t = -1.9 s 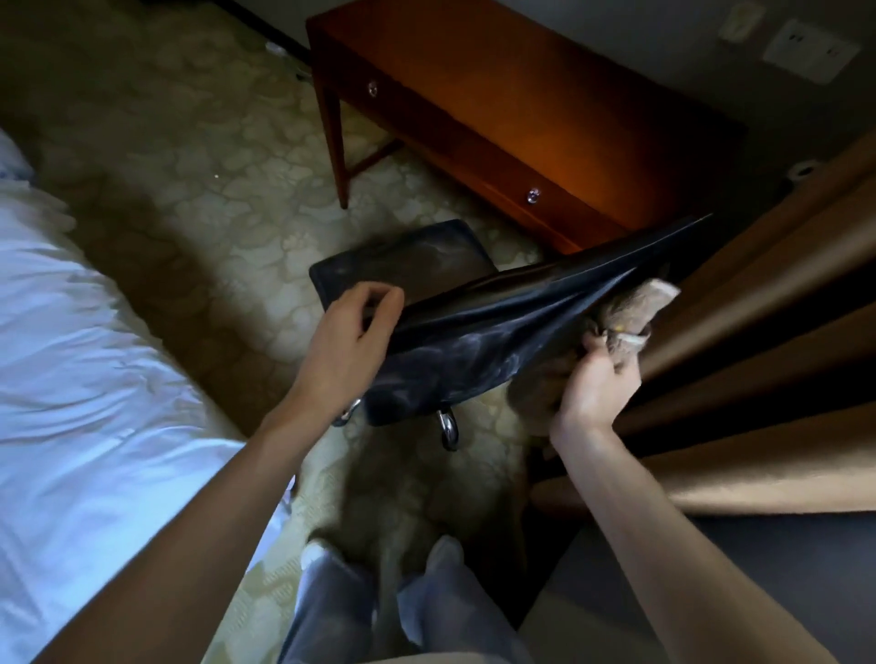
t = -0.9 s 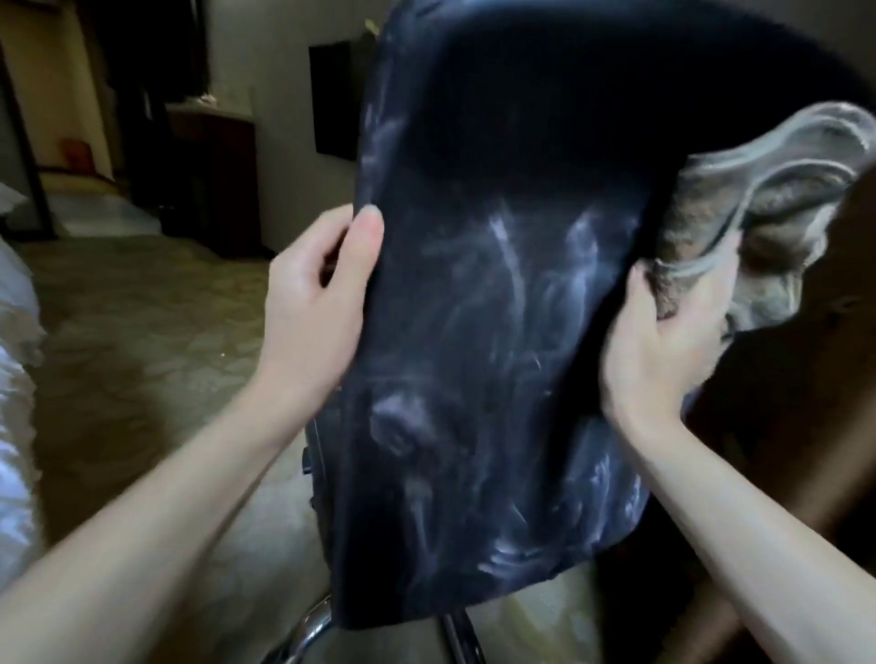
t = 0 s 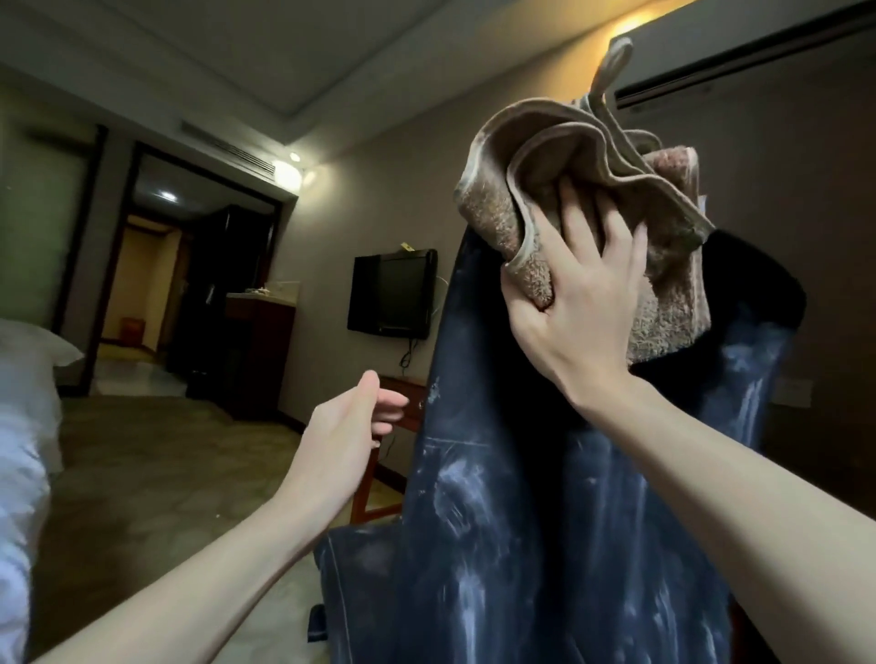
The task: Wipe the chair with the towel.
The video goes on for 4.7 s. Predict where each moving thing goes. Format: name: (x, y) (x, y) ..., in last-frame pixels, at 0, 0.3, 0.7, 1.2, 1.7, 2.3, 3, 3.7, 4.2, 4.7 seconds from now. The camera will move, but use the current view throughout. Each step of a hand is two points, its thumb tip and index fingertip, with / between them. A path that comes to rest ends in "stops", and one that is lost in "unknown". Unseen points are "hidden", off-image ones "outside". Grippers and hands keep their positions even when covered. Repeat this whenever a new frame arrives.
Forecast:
brown towel: (589, 205) (566, 231) (521, 281) (533, 228) (515, 277) (522, 287) (465, 409) (474, 319) (437, 483) (526, 285)
black leather swivel chair: (582, 479) (582, 479) (582, 479) (630, 503) (655, 469) (663, 486) (676, 566) (618, 645) stops
left hand: (364, 371)/(407, 398) (333, 331)/(391, 355) (297, 337)/(373, 357) (331, 364)/(404, 370) (346, 370)/(409, 372) (361, 373)/(424, 375) (337, 438)/(404, 433) (301, 459)/(389, 450) (247, 461)/(345, 453) (300, 471)/(367, 460)
right hand: (513, 276)/(530, 202) (474, 321)/(455, 263) (493, 378)/(455, 336) (476, 320)/(457, 239) (467, 369)/(448, 322) (460, 365)/(453, 325) (452, 485)/(420, 449) (421, 398)/(420, 366) (430, 570)/(386, 512) (461, 371)/(436, 291)

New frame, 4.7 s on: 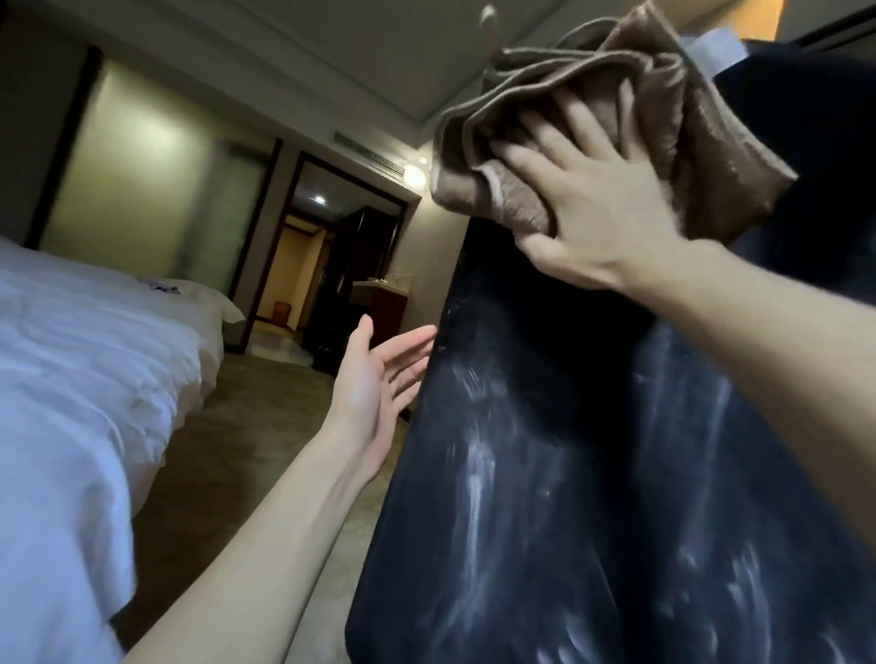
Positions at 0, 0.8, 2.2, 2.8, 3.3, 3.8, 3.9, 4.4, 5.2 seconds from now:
brown towel: (602, 130) (450, 431) (432, 444) (431, 477) (494, 300) (470, 240) (473, 310) (441, 518) (479, 381)
left hand: (362, 324)/(425, 337) (338, 381)/(400, 408) (294, 371)/(369, 377) (383, 362)/(379, 371) (348, 349)/(378, 359) (360, 381)/(404, 392) (372, 382)/(417, 398) (326, 380)/(411, 414) (332, 417)/(392, 439)
right hand: (521, 230)/(504, 153) (432, 479)/(415, 442) (439, 337)/(415, 327) (383, 379)/(392, 387) (521, 268)/(513, 264) (521, 282)/(505, 211) (463, 340)/(447, 300) (415, 542)/(410, 539) (451, 406)/(447, 403)

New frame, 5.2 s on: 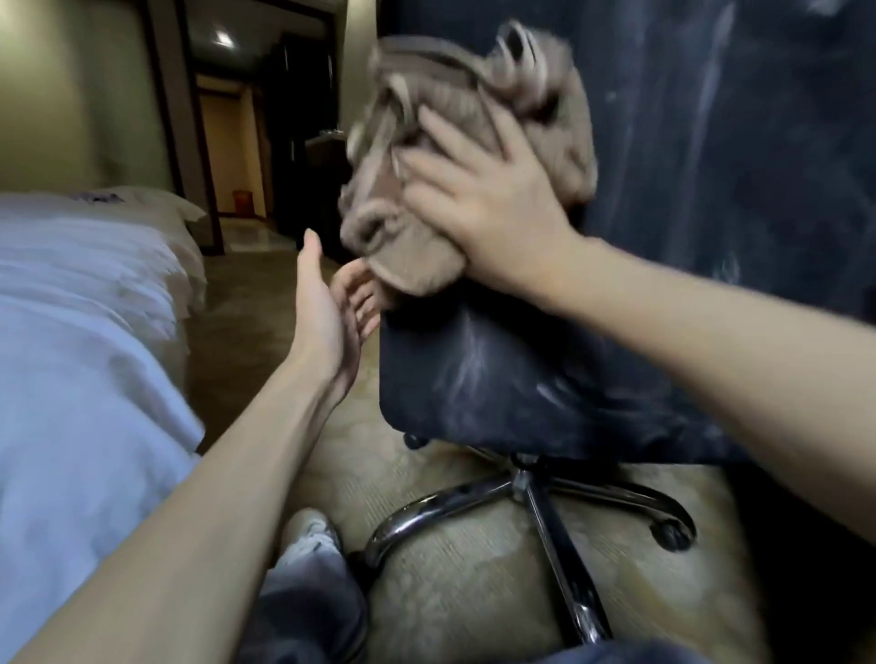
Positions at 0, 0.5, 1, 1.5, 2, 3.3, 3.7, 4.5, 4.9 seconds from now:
brown towel: (458, 151) (451, 382) (417, 168) (433, 404) (460, 95) outside (455, 342) outside (520, 96)
black leather swivel chair: (630, 192) (630, 192) (630, 192) (630, 192) (630, 192) (648, 130) (645, 100) (677, 33) (665, 39)
left hand: (315, 236)/(385, 249) (318, 258)/(389, 287) (308, 265)/(379, 294) (307, 270)/(386, 310) (338, 270)/(393, 311) (377, 309)/(375, 324) (349, 298)/(375, 324) (368, 182)/(386, 167) (392, 140)/(382, 117)
right hand: (433, 186)/(430, 189) (433, 387)/(448, 403) (411, 171)/(412, 180) (413, 431)/(417, 437) (462, 80)/(461, 101) outside (426, 361)/(437, 359) outside (538, 140)/(511, 96)

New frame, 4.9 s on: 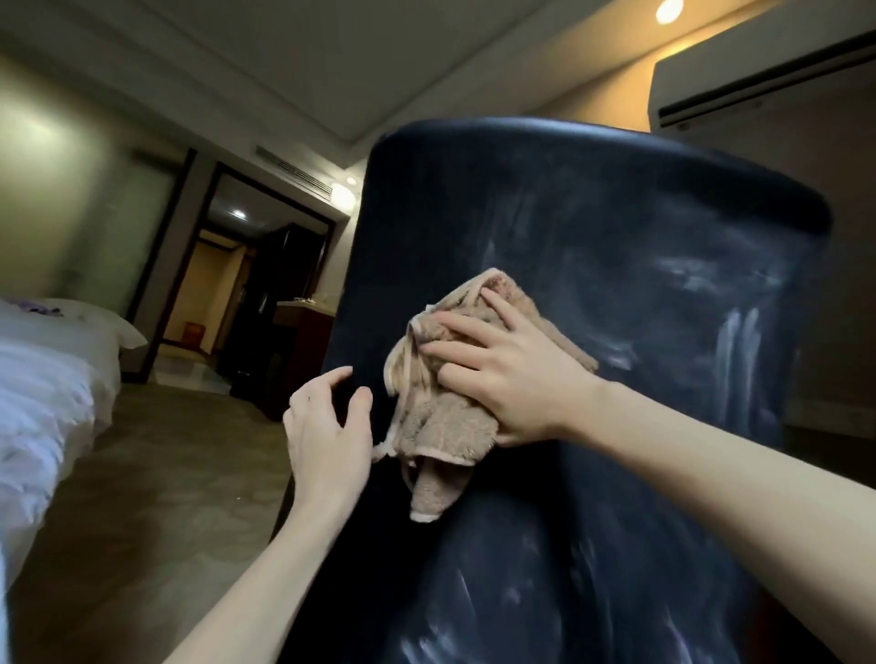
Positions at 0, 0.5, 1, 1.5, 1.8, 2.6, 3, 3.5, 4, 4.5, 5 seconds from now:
brown towel: (465, 383) (495, 175) (425, 537) (429, 397) (484, 224) (454, 430) (518, 201) (464, 379) (471, 452) (520, 303) (434, 296)
black leather swivel chair: (561, 411) (552, 416) (544, 422) (538, 418) (549, 426) (550, 416) (567, 406) (574, 408) (581, 402) (577, 410) (534, 410)
left hand: (358, 389)/(354, 368) (329, 392)/(319, 376) (322, 421)/(314, 398) (285, 494)/(294, 502) (280, 489)/(298, 505) (316, 444)/(315, 432) (417, 288)/(371, 249) (398, 307)/(360, 304) (402, 328)/(371, 342) (340, 379)/(347, 384) (295, 417)/(346, 425)
right hand: (475, 418)/(459, 381) (511, 233)/(498, 168) (437, 602)/(413, 549) (447, 433)/(440, 393) (483, 288)/(470, 209) (488, 437)/(479, 395) (540, 215)/(531, 127) (472, 409)/(467, 329) (517, 406)/(498, 373) (536, 342)/(527, 259) (440, 279)/(425, 240)

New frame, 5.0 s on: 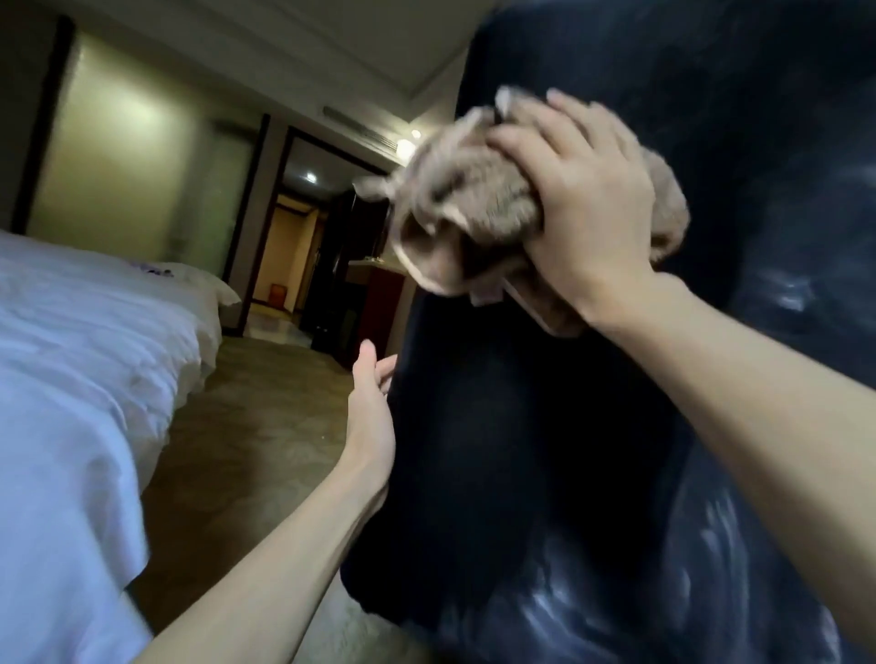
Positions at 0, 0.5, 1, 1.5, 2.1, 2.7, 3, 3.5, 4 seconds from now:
brown towel: (513, 205) (477, 555) (535, 508) (426, 652) (450, 526) (436, 488) (388, 537) (517, 435) (450, 563)
black leather swivel chair: (637, 329) (646, 367) (629, 397) (620, 408) (573, 423) (573, 423) (573, 423) (621, 390) (626, 345)
left hand: (367, 343)/(417, 356) (371, 392)/(410, 403) (386, 407)/(404, 409) (368, 400)/(398, 412) (342, 399)/(398, 439) (340, 402)/(419, 443) (333, 419)/(396, 483) (358, 413)/(372, 424) (359, 421)/(374, 443)
right hand: (521, 183)/(504, 137) (469, 540)/(461, 542) (531, 491)/(522, 485) (416, 637)/(412, 645) (441, 497)/(435, 496) (408, 453)/(405, 448) (352, 526)/(349, 520) (499, 408)/(498, 409) (429, 542)/(428, 547)

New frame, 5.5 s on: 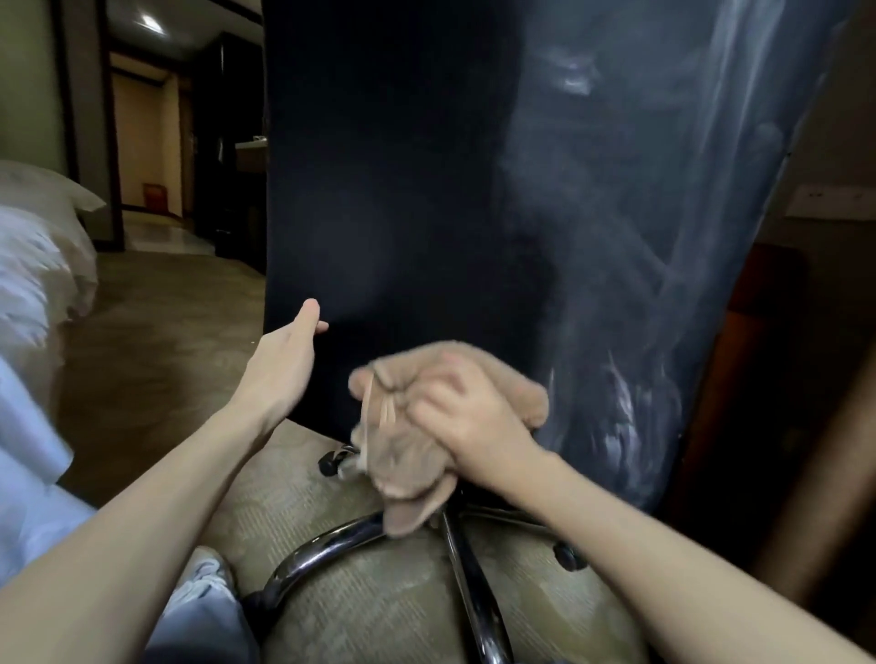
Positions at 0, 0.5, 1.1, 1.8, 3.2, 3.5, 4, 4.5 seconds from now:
brown towel: (438, 424) (537, 30) (536, 100) outside (540, 172) (492, 249) (564, 88) (572, 0)
black leather swivel chair: (513, 212) (521, 166) (520, 154) (544, 107) (554, 139) (560, 125) (547, 158) (521, 130)
left hand: (306, 296)/(336, 327) (398, 119)/(419, 164) (470, 36)/(471, 107) outside (427, 46)/(446, 128) (435, 87)/(417, 141) (420, 111)/(422, 177) (429, 20)/(447, 83)
right hand: (431, 407)/(404, 408) outside (518, 78)/(513, 65) outside (529, 191)/(526, 126) (486, 263)/(470, 212) (575, 103)/(565, 44) outside

